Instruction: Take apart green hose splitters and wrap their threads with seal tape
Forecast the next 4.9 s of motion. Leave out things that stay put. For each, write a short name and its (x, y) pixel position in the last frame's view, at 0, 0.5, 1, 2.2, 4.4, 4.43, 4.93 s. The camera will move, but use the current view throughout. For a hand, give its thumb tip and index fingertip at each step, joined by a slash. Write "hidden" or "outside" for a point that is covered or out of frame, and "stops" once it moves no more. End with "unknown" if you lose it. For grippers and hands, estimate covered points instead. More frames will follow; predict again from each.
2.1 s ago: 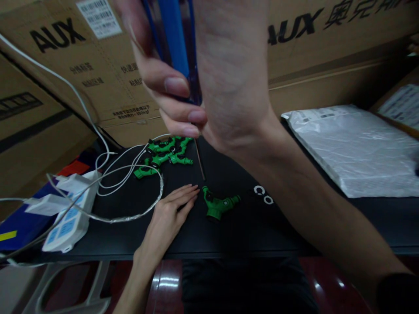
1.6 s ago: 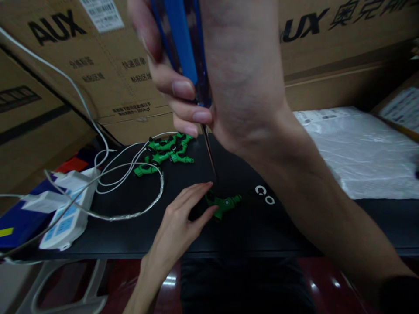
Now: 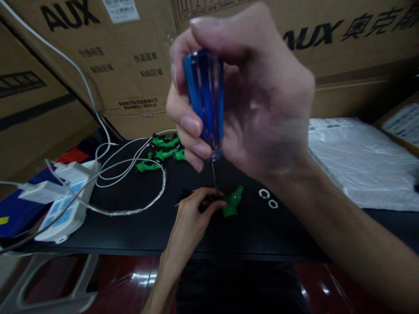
blue-handled screwdriver: (209, 118) (201, 116) (195, 128) (211, 72) (202, 137) (193, 108) (200, 121)
green Y hose splitter: (230, 203) (230, 197) (231, 194) (232, 206) stops

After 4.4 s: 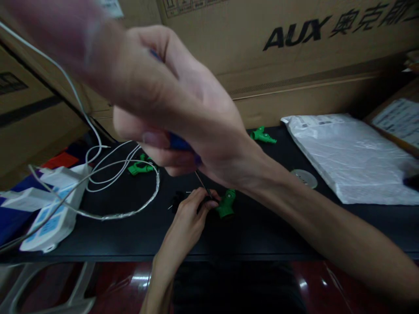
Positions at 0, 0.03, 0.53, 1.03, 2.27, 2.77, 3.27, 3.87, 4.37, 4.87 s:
blue-handled screwdriver: (178, 140) (164, 110) (180, 122) (179, 126) hidden hidden (183, 109) (168, 110) (168, 109) (176, 116)
left hand: (212, 200)/(218, 202) (212, 200)/(218, 202) (213, 200)/(219, 202) (213, 199)/(219, 202) (213, 200)/(219, 201) (212, 200)/(219, 201) (212, 200)/(219, 202) (212, 200)/(218, 199) (211, 200)/(218, 200) (209, 197)/(217, 191)

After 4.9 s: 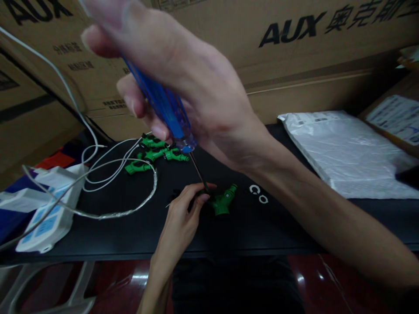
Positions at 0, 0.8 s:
blue-handled screwdriver: (167, 112) (166, 95)

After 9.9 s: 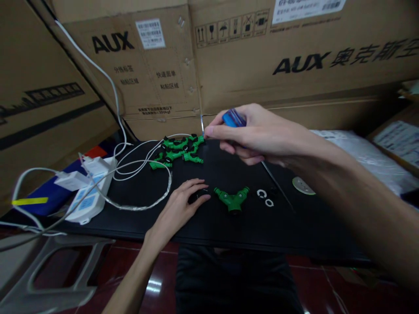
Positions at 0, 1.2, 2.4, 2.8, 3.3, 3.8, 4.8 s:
blue-handled screwdriver: (254, 147) hidden (326, 190) stops
green Y hose splitter: (232, 200) (232, 200) (234, 185) (233, 174) (234, 170) (233, 171) (225, 181)
black threaded collar with white washer: hidden (235, 212) (233, 194) (227, 173) (226, 167) (229, 163) (225, 161)
left hand: (208, 195)/(210, 188) (235, 172)/(236, 172) (228, 195)/(239, 183) (229, 167)/(234, 167) (228, 170)/(235, 161) (223, 158)/(218, 162) (227, 168)/(226, 159)

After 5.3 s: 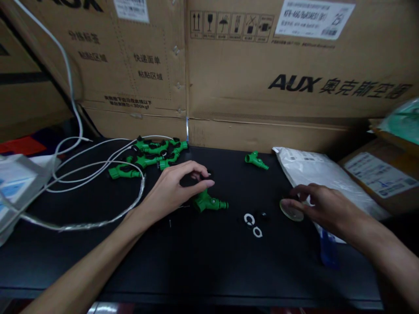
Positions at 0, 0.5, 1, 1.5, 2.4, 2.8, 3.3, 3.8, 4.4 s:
black threaded collar with white washer: (206, 176) (208, 179) (208, 176) (210, 179) (213, 183) (214, 186) (215, 187) (215, 185) (210, 180)
round pin badge: (291, 209) (276, 196) (230, 173) (235, 174) (239, 178) (238, 182) (239, 183) (241, 180) (242, 173)
left hand: (211, 183)/(207, 179) (214, 194)/(213, 171) (213, 188)/(217, 167) (214, 191)/(213, 171) (217, 195)/(222, 176) (218, 197)/(223, 179) (218, 197)/(223, 180) (217, 197)/(224, 177) (214, 190)/(217, 169)
right hand: (282, 198)/(288, 199) (268, 195)/(274, 194) (223, 180)/(226, 181) (223, 184)/(226, 185) (225, 185)/(228, 194) (227, 190)/(228, 197) (229, 191)/(235, 200) (227, 188)/(230, 196) (222, 183)/(224, 191)

